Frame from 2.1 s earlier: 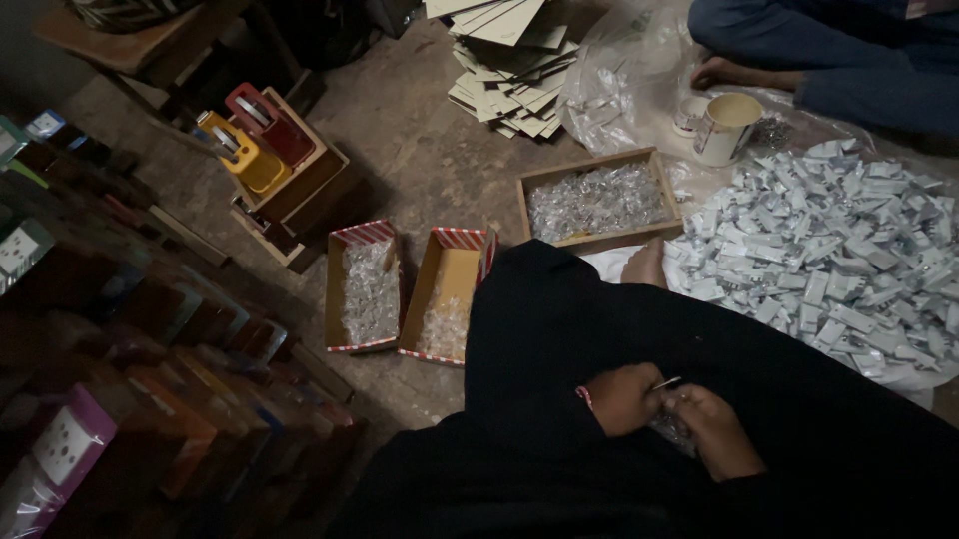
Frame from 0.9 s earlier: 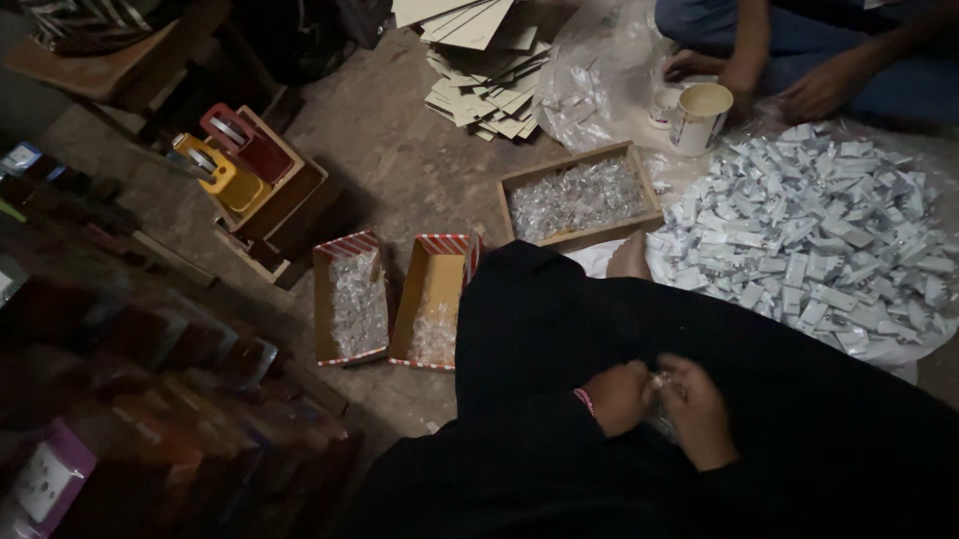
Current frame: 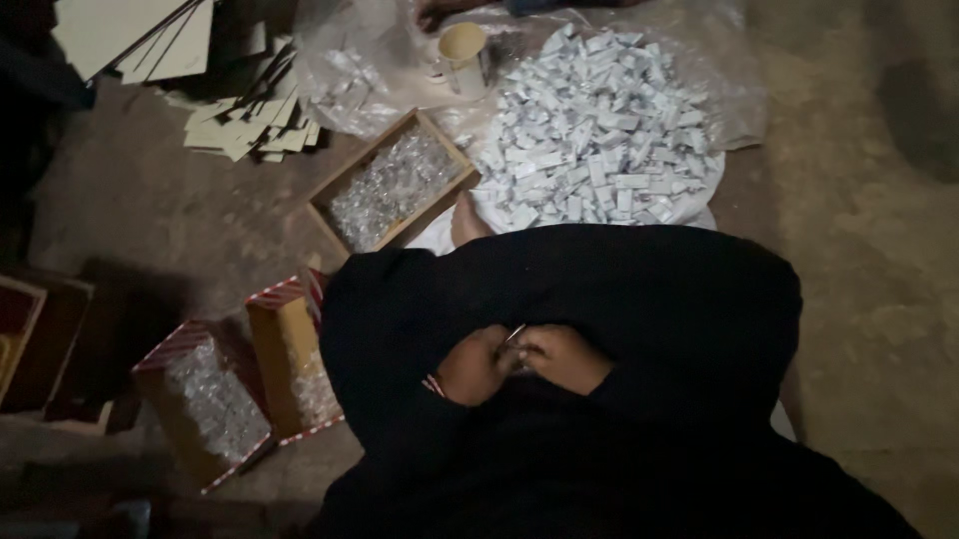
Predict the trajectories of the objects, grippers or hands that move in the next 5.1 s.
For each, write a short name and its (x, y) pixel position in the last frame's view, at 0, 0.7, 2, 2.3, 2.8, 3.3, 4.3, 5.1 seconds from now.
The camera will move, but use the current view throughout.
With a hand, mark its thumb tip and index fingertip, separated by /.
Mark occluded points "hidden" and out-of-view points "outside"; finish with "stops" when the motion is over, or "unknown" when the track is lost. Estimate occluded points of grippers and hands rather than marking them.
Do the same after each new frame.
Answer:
thin metal hand tool: (514, 335) (508, 339) (485, 328) (493, 331) (499, 329) (476, 337) (501, 336) (509, 332)
left hand: (514, 350)/(506, 349) (513, 349)/(508, 346) (495, 335)/(495, 332) (496, 340)/(491, 343) (500, 343)/(498, 341) (483, 351)/(491, 350) (505, 347)/(507, 344) (511, 341)/(504, 343)
right hand: (517, 350)/(515, 350) (515, 348)/(512, 349) (508, 334)/(502, 334) (507, 339)/(499, 338) (509, 341)/(504, 343) (507, 338)/(495, 338) (514, 343)/(509, 339) (523, 345)/(514, 343)

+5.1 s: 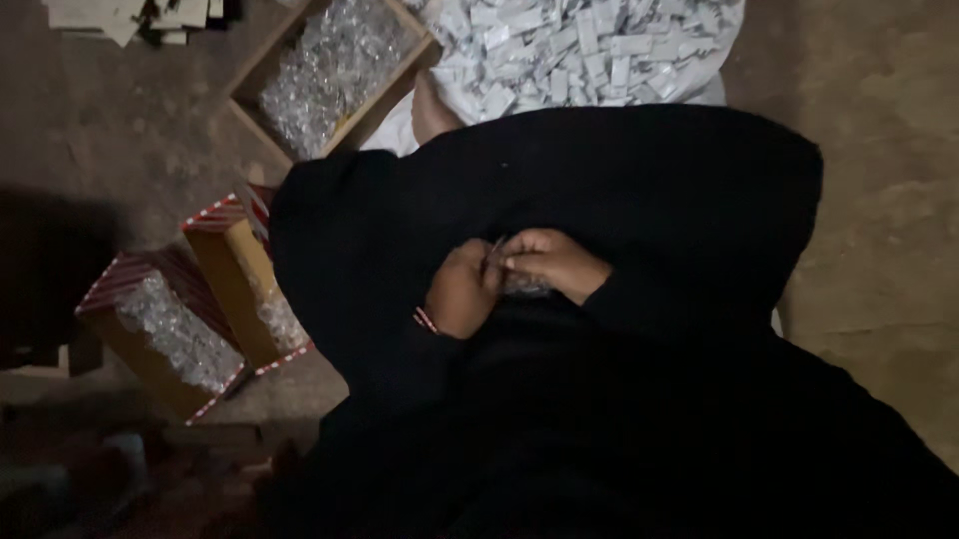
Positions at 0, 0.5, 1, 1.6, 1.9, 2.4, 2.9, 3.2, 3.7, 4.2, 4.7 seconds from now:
thin metal hand tool: (496, 249) (494, 252) (487, 250) (484, 261) (494, 266) (481, 252) (487, 255) (466, 250) (344, 271) (253, 287) (351, 276)
bunch of small metal pins: (509, 264) (520, 263) (528, 255) (536, 247) (530, 252) (521, 260) (524, 264) (531, 262) (538, 261) (531, 255) (527, 258)
left hand: (498, 258)/(491, 260) (497, 260)/(501, 259) (494, 263)/(496, 264) (478, 275)/(483, 269) (472, 266)/(477, 264) (486, 269)/(492, 265) (494, 269)/(498, 268) (472, 268)/(477, 264) (270, 292)/(262, 298) (273, 291)/(225, 291) (300, 252)/(281, 238)
right hand: (512, 260)/(502, 257) (517, 261)/(507, 268) (510, 258)/(510, 262) (532, 229)/(516, 230) (523, 242)/(517, 240) (505, 273)/(502, 269) (506, 273)/(504, 272) (522, 268)/(514, 264) (526, 252)/(523, 256) (526, 249)/(518, 252) (519, 254)/(517, 256)

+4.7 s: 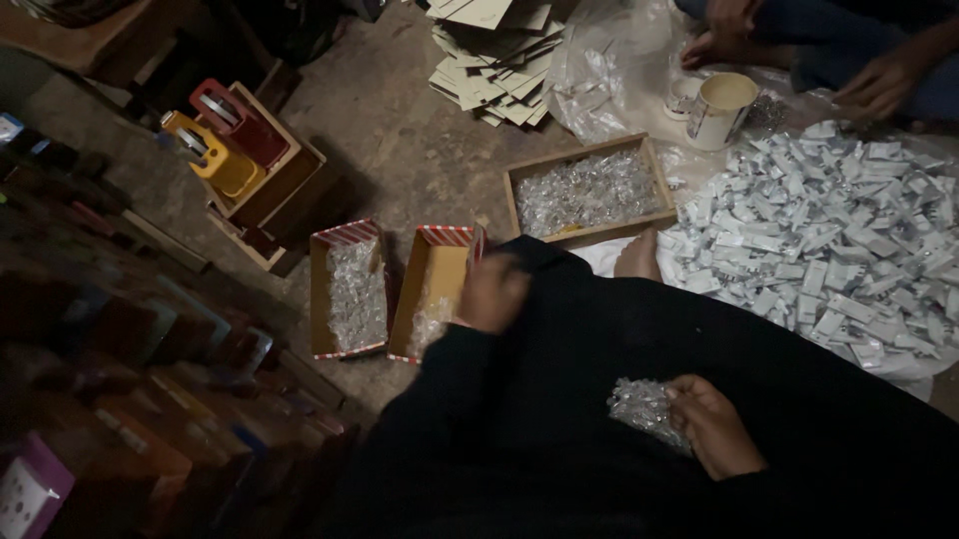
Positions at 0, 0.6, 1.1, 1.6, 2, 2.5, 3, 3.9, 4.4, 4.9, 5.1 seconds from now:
thin metal hand tool: (525, 318) (661, 383) (651, 368) (641, 353) (648, 354) (657, 361) (659, 368) (663, 381) (651, 377) (671, 378) (647, 363)
left hand: (520, 276)/(512, 260) (662, 396)/(650, 390) (652, 378)/(651, 376) (653, 372)/(660, 371) (653, 377)/(662, 379) (656, 380)/(665, 381) (666, 392)/(668, 391) (650, 389)/(651, 381) (624, 404)/(618, 397) (659, 383)/(645, 381) (644, 378)/(623, 365)
right hand: (672, 392)/(666, 392) (666, 395)/(659, 391) (669, 386)/(661, 382) (671, 388)/(667, 384) (670, 385)/(664, 384) (670, 394)/(663, 392) (659, 401)/(650, 398) (688, 373)/(671, 371) (672, 379)/(666, 370) (668, 382)/(661, 386) (648, 400)/(645, 409)

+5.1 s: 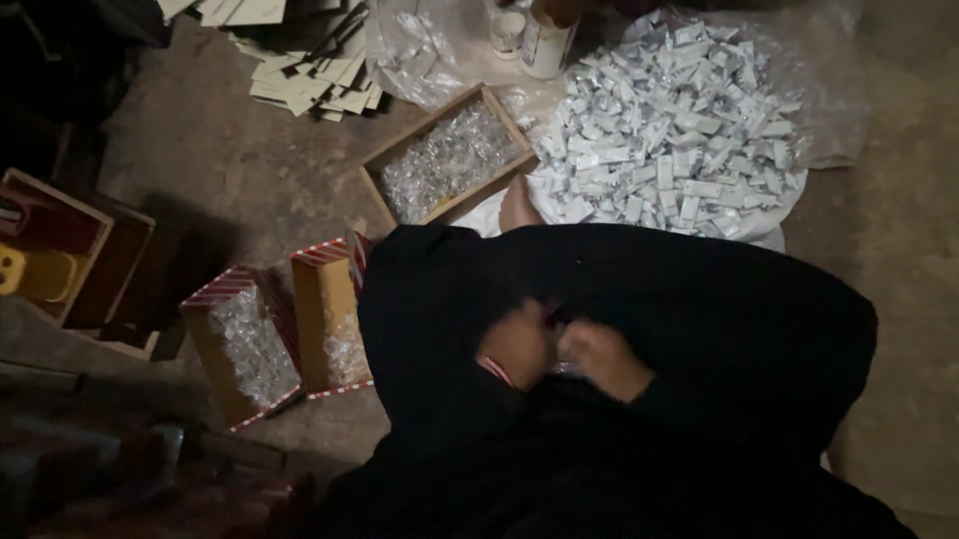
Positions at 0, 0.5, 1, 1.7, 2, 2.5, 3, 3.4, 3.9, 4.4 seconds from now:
thin metal hand tool: (548, 311) (561, 321) (551, 325) (542, 311) (546, 309) (557, 314) (553, 313) (561, 315) (563, 319) (452, 278)
bunch of small metal pins: hidden (569, 345) hidden hidden hidden hidden hidden hidden hidden (589, 329)
left hand: (549, 327)/(528, 321) (559, 337)/(550, 339) (549, 338)/(543, 340) (546, 326)/(551, 328) (553, 329)/(554, 333) (552, 333)/(548, 326) (556, 330)/(551, 328) (557, 337)/(554, 333) (557, 335)/(553, 335) (442, 276)/(440, 276)
right hand: (559, 346)/(560, 354) (558, 349)/(554, 349) (563, 343)/(552, 334) (566, 322)/(558, 320) (563, 323)/(553, 320) (561, 331)/(554, 329) (573, 321)/(567, 327) (572, 327)/(566, 330) (568, 332)/(560, 330) (590, 320)/(577, 314)

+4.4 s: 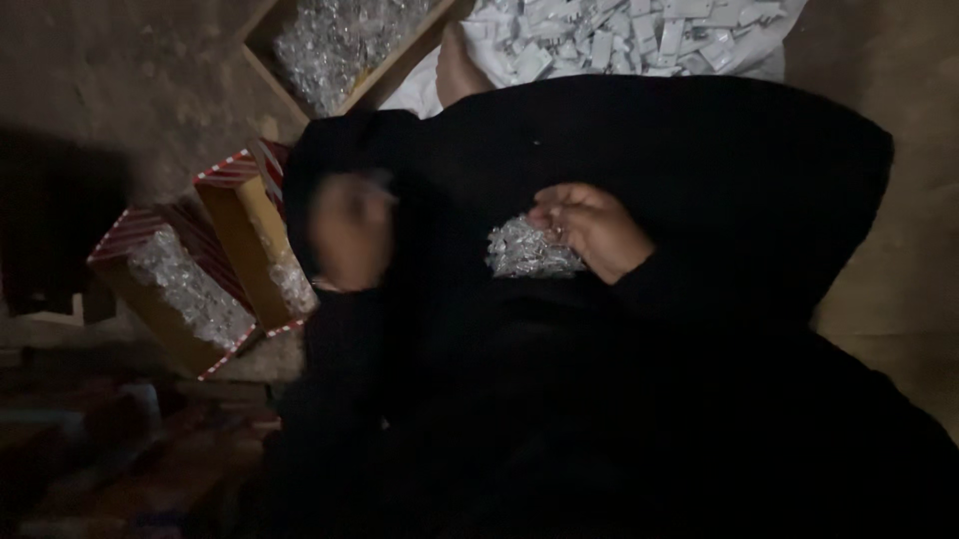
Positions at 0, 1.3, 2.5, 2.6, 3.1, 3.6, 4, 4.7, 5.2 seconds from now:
thin metal hand tool: (384, 190) (506, 205) (468, 222) (468, 211) (477, 201) (487, 190) (499, 197) (497, 192) (467, 183)
left hand: (370, 191)/(368, 191) (506, 234)/(511, 233) (479, 223)/(487, 220) (477, 219)/(487, 216) (477, 208)/(485, 216) (488, 211)/(479, 200) (487, 213)/(487, 205) (487, 204)/(479, 207) (465, 191)/(463, 204)
right hand: (556, 208)/(541, 202) (526, 229)/(522, 231) (501, 225)/(495, 219) (504, 204)/(494, 209) (512, 206)/(503, 202) (503, 206)/(499, 209) (515, 174)/(498, 183) (496, 195)/(498, 200) (513, 240)/(516, 238)

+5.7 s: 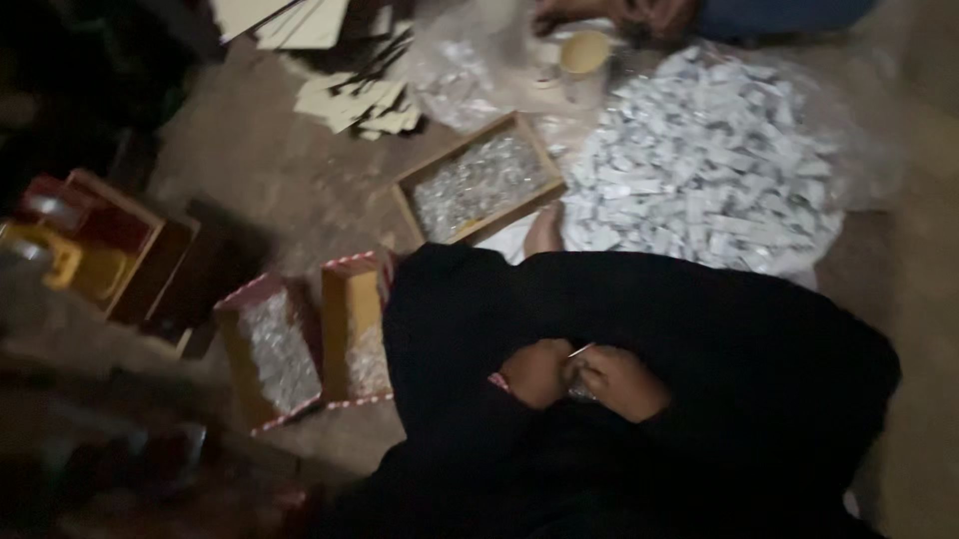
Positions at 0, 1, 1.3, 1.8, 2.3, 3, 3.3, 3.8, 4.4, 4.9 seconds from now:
thin metal hand tool: (578, 352) (547, 331) (546, 325) (560, 331) (562, 331) (564, 334) (555, 329) (534, 315) (369, 297) (587, 373)
bunch of small metal pins: hidden hidden hidden hidden hidden hidden hidden hidden (613, 350) (636, 337)
left hand: (583, 357)/(570, 358) (547, 345)/(555, 345) (555, 344)/(555, 343) (561, 342)/(554, 341) (563, 348)/(558, 344) (566, 351)/(562, 345) (557, 349)/(560, 349) (532, 324)/(537, 323) (373, 313)/(370, 299) (564, 374)/(560, 375)
right hand: (584, 369)/(576, 365) (573, 338)/(568, 335) (571, 338)/(566, 336) (567, 342)/(563, 338) (575, 337)/(567, 341) (571, 346)/(565, 346) (568, 347)/(562, 344) (587, 351)/(571, 346) (618, 327)/(600, 333) (641, 317)/(627, 315)

